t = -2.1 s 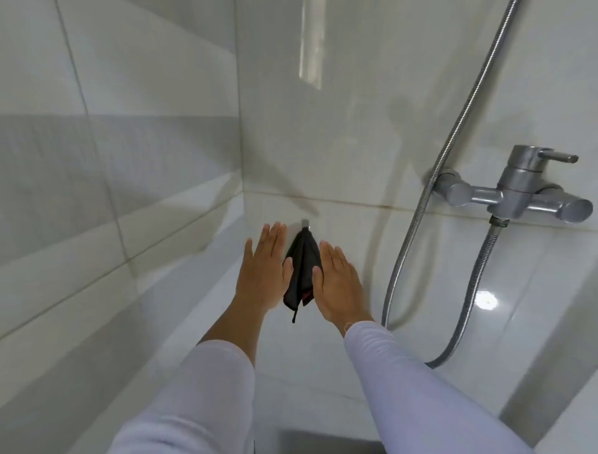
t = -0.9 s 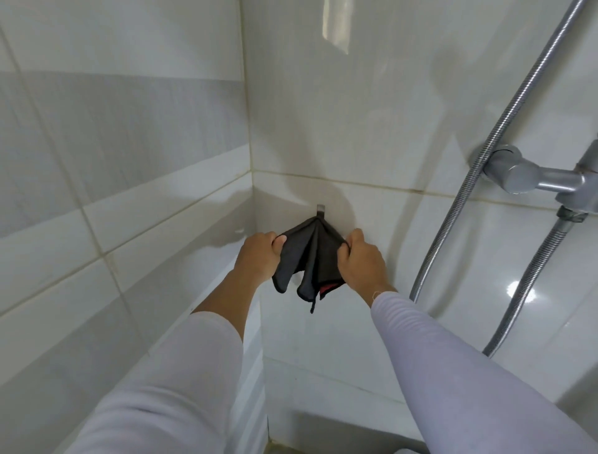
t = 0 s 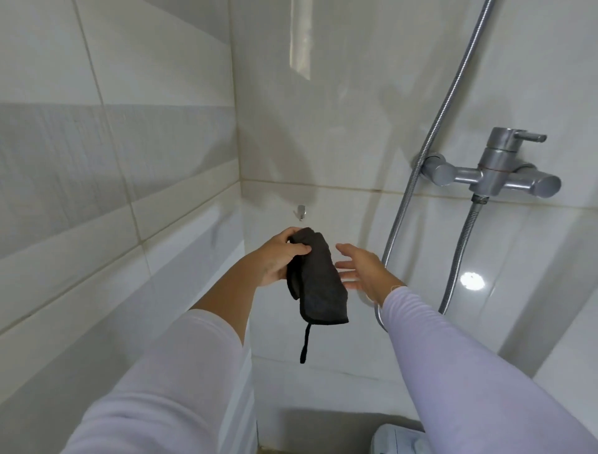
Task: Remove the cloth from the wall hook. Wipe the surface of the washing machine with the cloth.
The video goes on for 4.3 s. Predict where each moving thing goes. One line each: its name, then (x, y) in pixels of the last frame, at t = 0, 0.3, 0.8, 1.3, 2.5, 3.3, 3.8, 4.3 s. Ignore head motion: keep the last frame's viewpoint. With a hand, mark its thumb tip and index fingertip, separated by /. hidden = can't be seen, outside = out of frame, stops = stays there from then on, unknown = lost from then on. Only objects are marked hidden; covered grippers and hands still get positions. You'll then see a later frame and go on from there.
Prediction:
dark grey cloth with loop: (317, 279) (346, 298) (446, 338) (491, 383) outside (453, 437) (447, 442) outside
left hand: (311, 247)/(315, 234) (333, 261)/(341, 251) (437, 335)/(433, 313) (482, 371)/(475, 370) outside outside outside outside
right hand: (335, 246)/(335, 254) (368, 281)/(367, 280) (466, 319)/(462, 305) (508, 373)/(505, 379) outside (459, 450)/(454, 435) outside/(452, 440) outside

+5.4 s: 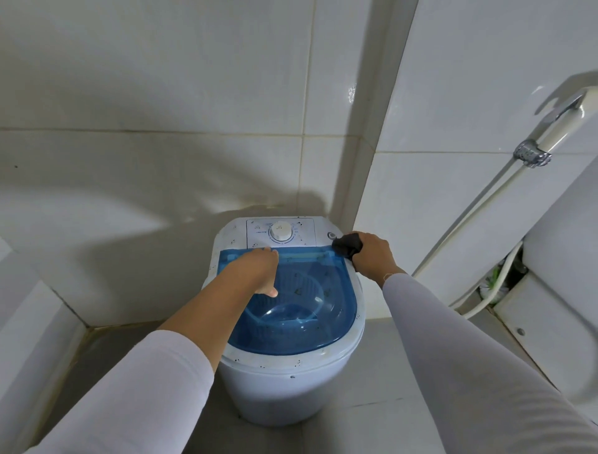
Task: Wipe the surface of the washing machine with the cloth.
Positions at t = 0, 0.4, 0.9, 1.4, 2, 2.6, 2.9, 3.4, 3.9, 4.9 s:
dark grey cloth with loop: (347, 245) (357, 270) (370, 306) (363, 294) (355, 339) (294, 361) (251, 366) (303, 342) (275, 357) (260, 343)
left hand: (276, 291)/(274, 250) (276, 293)/(273, 250) (274, 291)/(268, 265) (267, 315)/(265, 274) (269, 316)/(264, 273) (271, 319)/(261, 284) (270, 316)/(261, 282) (236, 318)/(202, 275) (259, 381)/(187, 335) (267, 372)/(194, 330)
right hand: (357, 256)/(340, 242) (361, 273)/(347, 265) (381, 313)/(356, 305) (379, 308)/(356, 288) (375, 355)/(344, 328) (305, 379)/(300, 365) (257, 381)/(261, 361) (307, 349)/(295, 320) (278, 352)/(261, 325) (298, 349)/(241, 368)

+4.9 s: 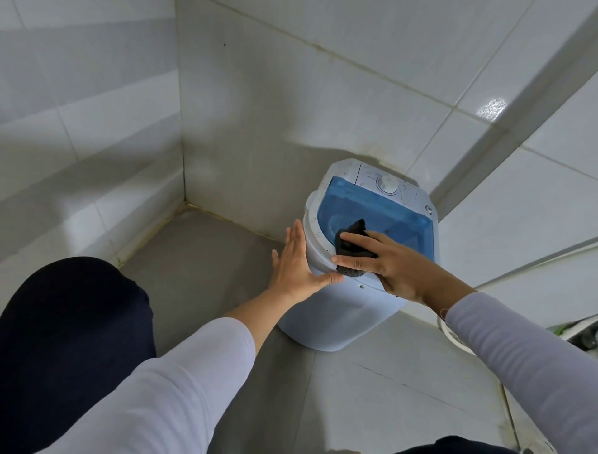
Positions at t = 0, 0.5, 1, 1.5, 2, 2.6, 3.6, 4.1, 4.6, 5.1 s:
dark grey cloth with loop: (351, 249) (326, 230) (320, 186) (320, 202) (322, 182) (342, 153) (341, 157) (385, 147) (365, 161) (359, 182)
left hand: (345, 273)/(299, 219) (345, 273)/(300, 221) (331, 253)/(292, 211) (330, 240)/(304, 204) (330, 242)/(305, 205) (326, 192)/(316, 167) (329, 201)/(325, 174) stops
right hand: (375, 270)/(332, 257) (345, 241)/(305, 238) (341, 194)/(306, 184) (321, 212)/(304, 199) (328, 188)/(312, 180) (346, 156)/(335, 145) (348, 159)/(338, 154) (386, 143)/(382, 137) (370, 157)/(368, 153) (368, 178)/(354, 174)

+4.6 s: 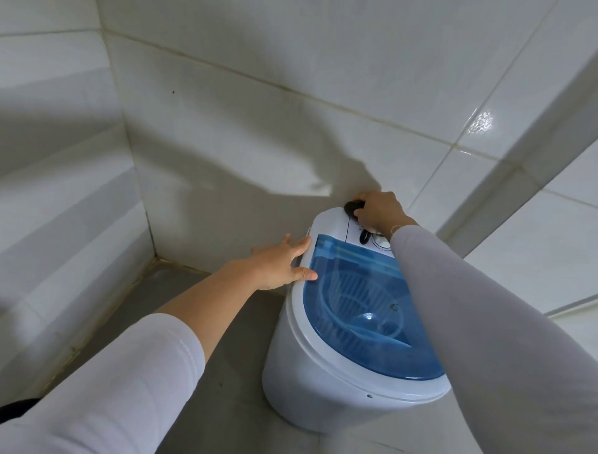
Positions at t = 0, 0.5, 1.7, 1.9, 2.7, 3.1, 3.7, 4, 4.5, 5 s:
dark grey cloth with loop: (355, 210) (351, 241) (382, 215) (398, 221) (405, 256) (413, 221) (390, 235) (384, 232) (318, 232) (324, 230)
left hand: (316, 273)/(310, 233) (317, 272)/(310, 234) (321, 252)/(326, 218) (319, 252)/(325, 218) (323, 251)/(327, 219) (315, 270)/(320, 228) (315, 269)/(319, 228) (316, 268)/(312, 230) (314, 287)/(305, 249) (313, 284)/(305, 246)
right hand: (361, 206)/(357, 200) (361, 237)/(343, 231) (394, 221)/(369, 213) (404, 223)/(384, 215) (411, 262)/(391, 252) (433, 213)/(406, 205) (401, 243)/(378, 235) (400, 232)/(373, 227) (324, 231)/(305, 229) (318, 240)/(305, 229)

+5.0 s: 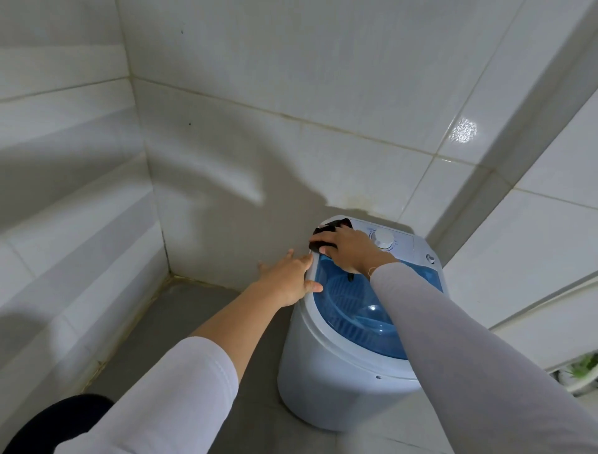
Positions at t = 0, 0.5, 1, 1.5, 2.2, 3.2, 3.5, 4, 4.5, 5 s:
dark grey cloth with loop: (327, 235) (340, 241) (375, 256) (425, 273) (326, 253) (365, 265) (393, 271) (432, 287) (360, 259) (320, 278)
left hand: (321, 282)/(311, 250) (321, 284)/(311, 251) (323, 283)/(314, 251) (322, 282)/(312, 254) (327, 312)/(306, 269) (326, 311)/(307, 268) (325, 310)/(308, 266) (325, 311)/(305, 268) (336, 326)/(307, 281) (333, 321)/(300, 278)
right hand: (322, 244)/(310, 236) (345, 253)/(322, 238) (385, 264)/(361, 252) (436, 281)/(412, 265) (337, 257)/(316, 236) (366, 274)/(350, 258) (395, 279)/(379, 262) (436, 296)/(419, 277) (363, 268)/(349, 236) (318, 284)/(313, 259)

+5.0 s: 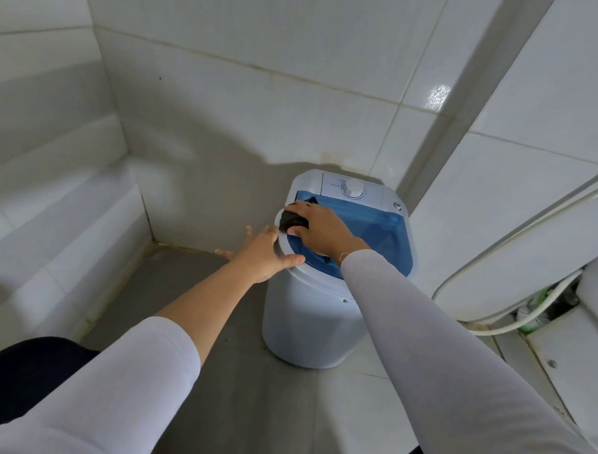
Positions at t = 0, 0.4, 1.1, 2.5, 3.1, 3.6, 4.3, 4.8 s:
dark grey cloth with loop: (293, 221) (317, 226) (403, 253) (307, 249) (366, 274) (410, 277) (341, 233) (338, 239)
left hand: (304, 256)/(275, 223) (305, 256)/(276, 222) (303, 256)/(276, 224) (303, 273)/(274, 224) (322, 278)/(285, 225) (326, 280)/(286, 227) (317, 261)/(291, 214) (317, 261)/(291, 216)
right hand: (291, 225)/(286, 204) (317, 234)/(310, 213) (405, 259)/(394, 242) (297, 257)/(291, 238) (363, 286)/(349, 266) (411, 286)/(394, 267) (345, 244)/(335, 223) (343, 250)/(328, 239)

